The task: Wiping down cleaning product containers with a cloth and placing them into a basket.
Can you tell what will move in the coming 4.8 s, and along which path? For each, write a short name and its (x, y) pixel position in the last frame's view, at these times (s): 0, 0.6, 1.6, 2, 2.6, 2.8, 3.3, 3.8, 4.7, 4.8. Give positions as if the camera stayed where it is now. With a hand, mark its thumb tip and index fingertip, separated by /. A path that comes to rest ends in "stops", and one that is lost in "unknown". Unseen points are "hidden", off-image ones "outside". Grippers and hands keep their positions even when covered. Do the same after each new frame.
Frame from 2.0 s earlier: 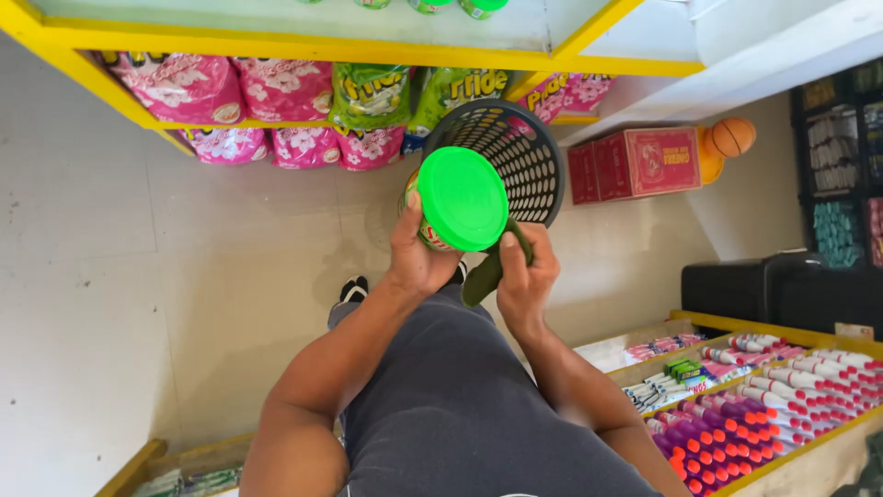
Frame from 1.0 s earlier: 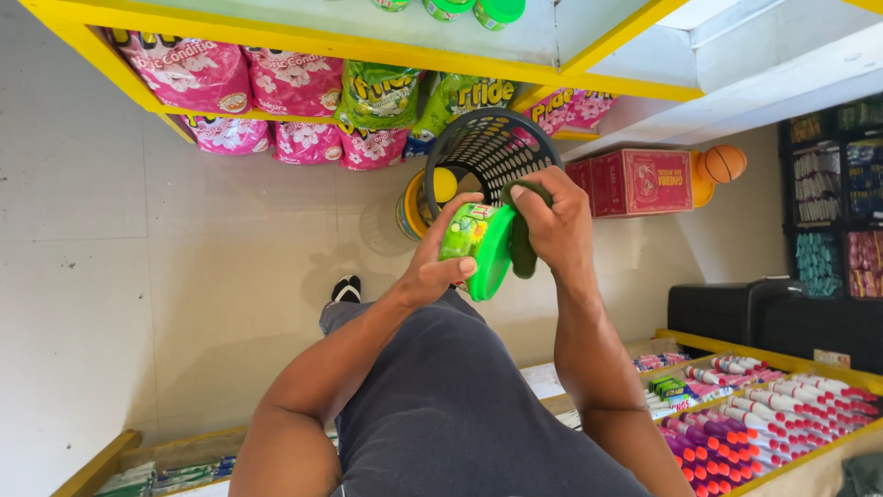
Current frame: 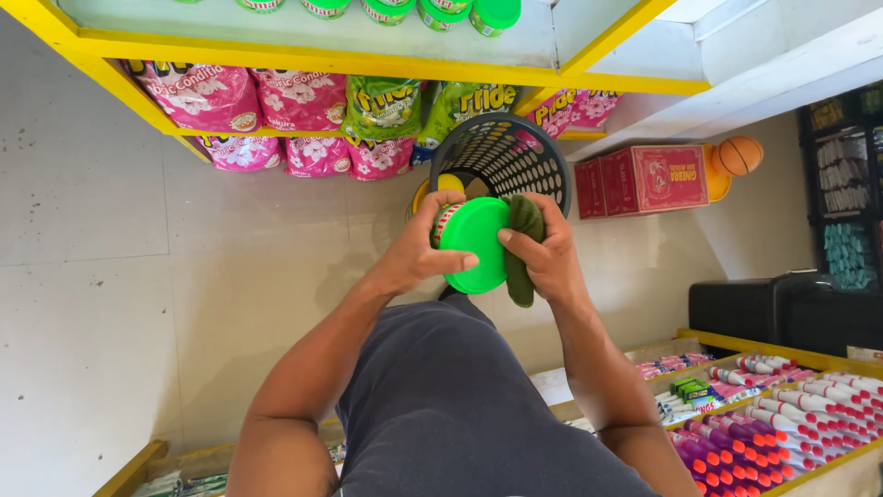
green-lidded dishwashing paste tub: (473, 244) (475, 251) (479, 268) (471, 217) (466, 230) (454, 214) (472, 242) (472, 231) (560, 289) (561, 305)
dark green cloth: (523, 243) (495, 218) (508, 245) (498, 253) (510, 256) (498, 284) (507, 249) (498, 281) (644, 274) (612, 285)
left hand: (474, 269)/(463, 196) (475, 265)/(478, 199) (486, 277)/(481, 216) (466, 229)/(432, 185) (456, 225)/(451, 180) (426, 207)/(428, 168) (467, 243)/(460, 196) (450, 219)/(454, 185) (547, 289)/(547, 241) (559, 297)/(560, 249)
right hand: (499, 237)/(515, 203) (485, 224)/(481, 204) (486, 263)/(484, 219) (485, 238)/(507, 218) (493, 246)/(498, 220) (483, 290)/(498, 251) (501, 243)/(508, 230) (490, 286)/(491, 263) (633, 282)/(636, 257) (592, 304)/(600, 271)

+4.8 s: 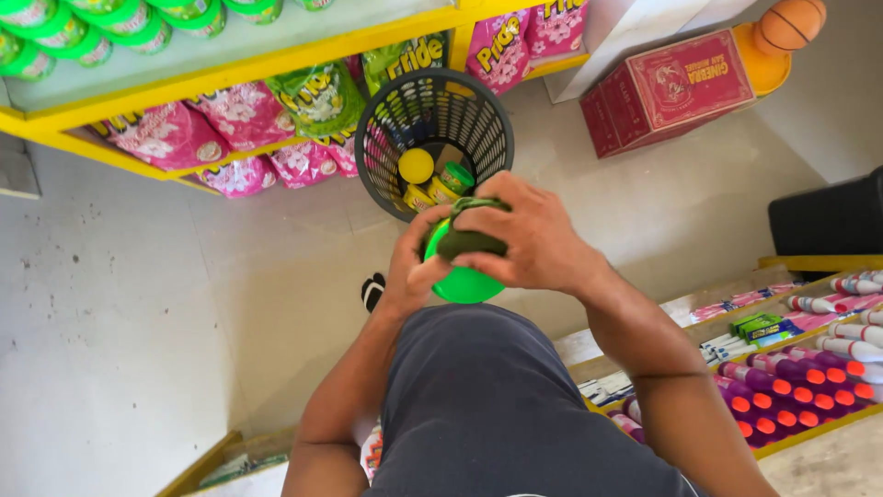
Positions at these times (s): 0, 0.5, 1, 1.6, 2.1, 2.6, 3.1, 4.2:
green-lidded dishwashing paste tub: (462, 266) (485, 218) (507, 270) (525, 261) (498, 218) (518, 274) (498, 243) (478, 247)
dark green cloth: (472, 233) (531, 247) (544, 233) (556, 237) (543, 251) (553, 254) (547, 258) (531, 244)
left hand: (455, 259)/(453, 210) (475, 239)/(440, 195) (499, 267)/(474, 212) (529, 285)/(507, 202) (489, 226)/(468, 191) (523, 287)/(514, 215) (481, 228)/(471, 206) (469, 263)/(457, 234)
right hand: (453, 258)/(455, 221) (510, 242)/(541, 215) (521, 253)/(522, 218) (549, 266)/(542, 223) (529, 246)/(556, 213) (540, 285)/(539, 243) (537, 250)/(549, 216) (512, 241)/(519, 209)

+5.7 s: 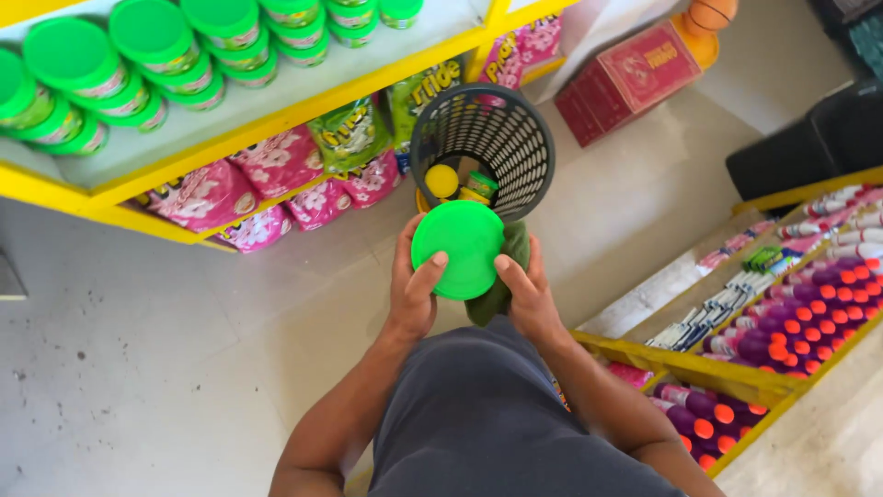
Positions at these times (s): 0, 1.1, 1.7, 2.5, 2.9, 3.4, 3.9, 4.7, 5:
green-lidded dishwashing paste tub: (459, 250) (485, 261) (484, 274) (486, 286) (483, 274) (497, 302) (506, 325) (473, 289) (452, 277)
dark green cloth: (506, 269) (533, 285) (534, 298) (518, 242) (526, 248) (518, 254) (500, 285) (498, 258) (507, 279)
left hand: (439, 256)/(421, 216) (450, 267)/(448, 222) (451, 283)/(447, 238) (476, 290)/(453, 252) (489, 299)/(438, 268) (500, 304)/(462, 255) (511, 317)/(498, 293) (453, 295)/(439, 255) (430, 287)/(412, 252)
right hand: (495, 256)/(504, 230) (532, 303)/(516, 279) (543, 308)/(514, 296) (506, 248)/(496, 226) (514, 249)/(492, 214) (519, 272)/(490, 235) (500, 300)/(469, 279) (489, 280)/(474, 254) (503, 299)/(487, 264)

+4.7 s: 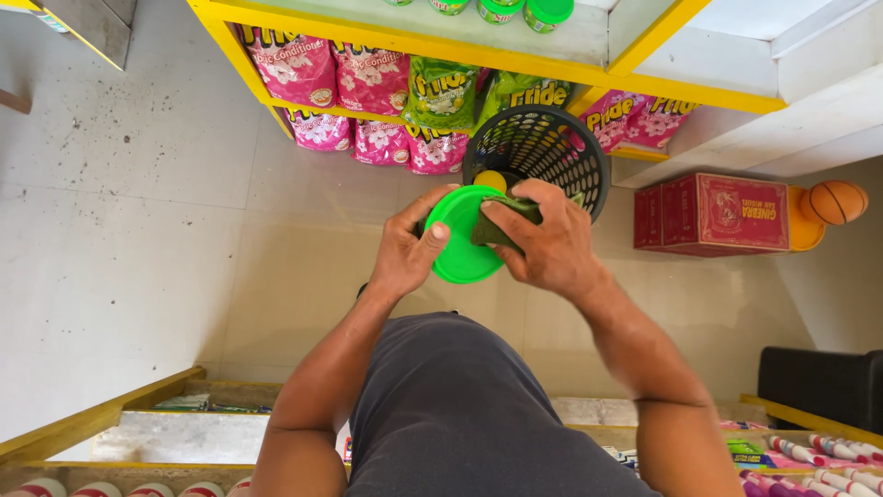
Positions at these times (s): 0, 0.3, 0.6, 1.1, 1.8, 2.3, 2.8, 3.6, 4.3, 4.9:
green-lidded dishwashing paste tub: (466, 235) (455, 216) (464, 212) (468, 227) (472, 225) (505, 262) (499, 272) (486, 273) (472, 280) (482, 282)
dark green cloth: (502, 222) (500, 250) (460, 280) (487, 225) (469, 275) (513, 267) (597, 281) (497, 295) (484, 338) (538, 287)
left hand: (448, 226)/(456, 193) (433, 210)/(435, 178) (436, 209)/(442, 175) (425, 206)/(449, 188) (423, 207)/(447, 191) (470, 239)/(493, 226) (441, 245)/(472, 229) (461, 268)/(469, 237) (430, 261)/(449, 232) (461, 280)/(461, 237)
right hand: (484, 238)/(485, 205) (486, 265)/(490, 228) (452, 296)/(442, 255) (492, 243)/(486, 196) (481, 300)/(447, 255) (521, 283)/(487, 234) (585, 293)/(587, 262) (479, 316)/(458, 284) (495, 346)/(462, 323) (526, 288)/(533, 272)

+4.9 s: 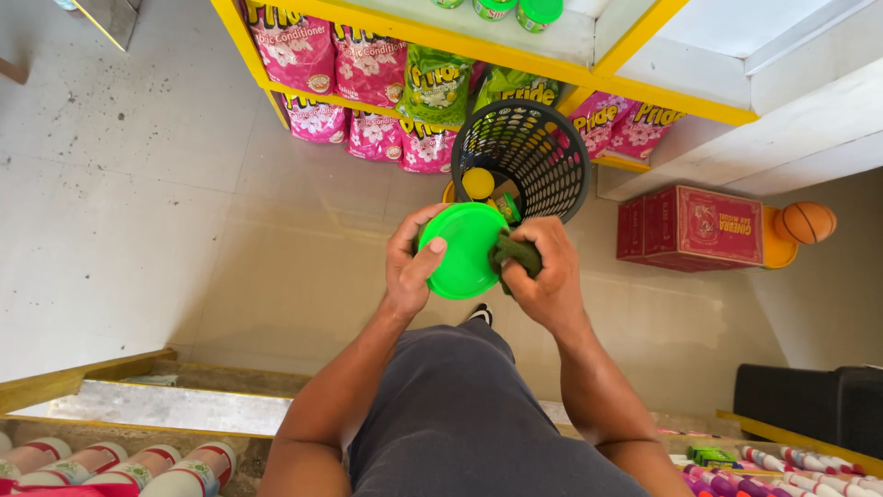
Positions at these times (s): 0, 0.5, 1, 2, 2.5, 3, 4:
green-lidded dishwashing paste tub: (464, 250) (470, 277) (476, 241) (476, 278) (469, 259) (489, 285) (475, 227)
dark green cloth: (516, 257) (507, 249) (521, 264) (531, 270) (524, 250) (531, 257) (533, 259)
left hand: (443, 245)/(446, 207) (466, 264)/(473, 230) (461, 255)/(433, 220) (476, 277)/(477, 223) (461, 257)/(462, 207) (489, 289)/(489, 235) (439, 212)/(448, 190)
right hand: (505, 258)/(512, 241) (495, 250)/(491, 235) (514, 244)/(532, 230) (509, 273)/(509, 243) (513, 246)/(511, 217) (519, 276)/(510, 238) (534, 248)/(537, 231)

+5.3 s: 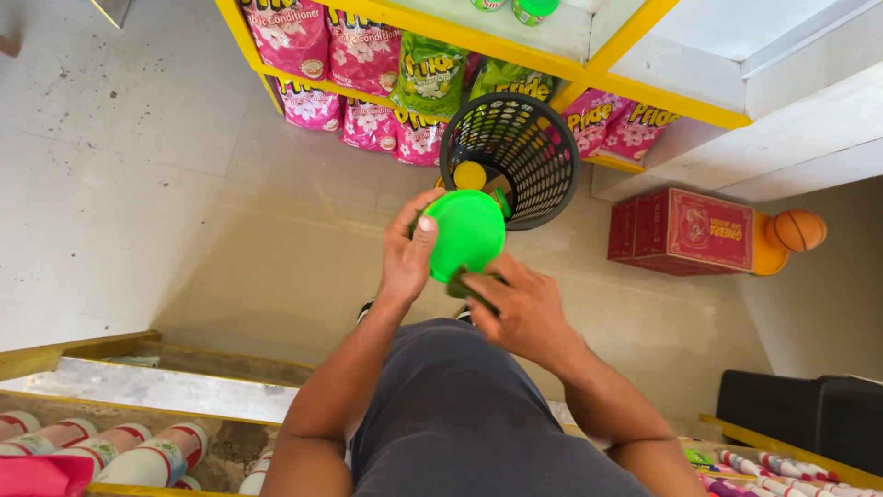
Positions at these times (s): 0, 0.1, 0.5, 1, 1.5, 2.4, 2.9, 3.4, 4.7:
green-lidded dishwashing paste tub: (462, 236) (449, 228) (470, 249) (471, 227) (472, 218) (489, 270) (478, 267) (491, 262) (486, 259)
dark green cloth: (470, 286) (506, 270) (507, 222) (466, 271) (498, 269) (546, 257) (530, 259) (545, 266) (533, 242)
left hand: (426, 218)/(440, 193) (399, 207)/(424, 188) (442, 216)/(457, 200) (443, 207)/(450, 190) (427, 194)/(440, 186) (469, 255)/(487, 222) (463, 251)/(472, 219) (473, 277)/(453, 234) (489, 277)/(463, 226)
right hand: (467, 299)/(458, 280) (506, 279)/(505, 267) (495, 243)/(496, 224) (445, 287)/(444, 268) (476, 285)/(481, 268) (527, 252)/(535, 239) (509, 254)/(523, 235) (519, 260)/(534, 238) (509, 240)/(514, 218)

